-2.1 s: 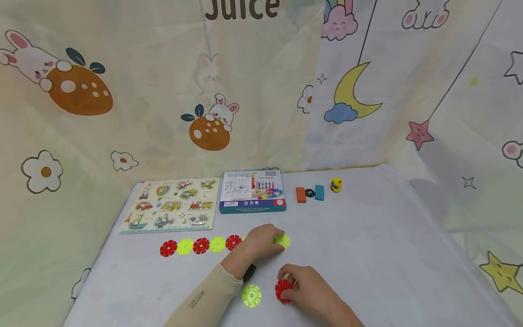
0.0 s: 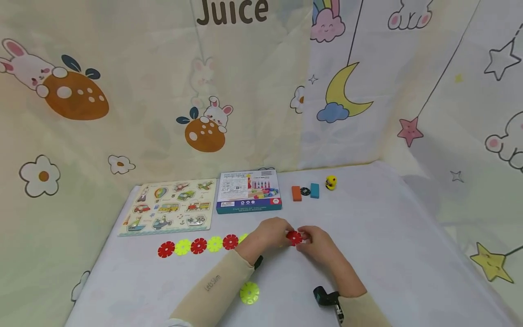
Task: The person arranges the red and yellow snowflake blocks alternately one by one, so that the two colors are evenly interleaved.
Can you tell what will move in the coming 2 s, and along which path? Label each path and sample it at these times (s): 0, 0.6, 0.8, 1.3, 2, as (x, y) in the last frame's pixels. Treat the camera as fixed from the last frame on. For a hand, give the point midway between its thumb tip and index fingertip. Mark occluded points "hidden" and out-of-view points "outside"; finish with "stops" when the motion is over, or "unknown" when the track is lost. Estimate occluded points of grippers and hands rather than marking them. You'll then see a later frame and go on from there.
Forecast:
yellow snowflake block: (249, 292) (249, 292) (249, 291) (277, 304) (312, 236)
right hand: (300, 240) (253, 295) (251, 298) (279, 310) (316, 236)

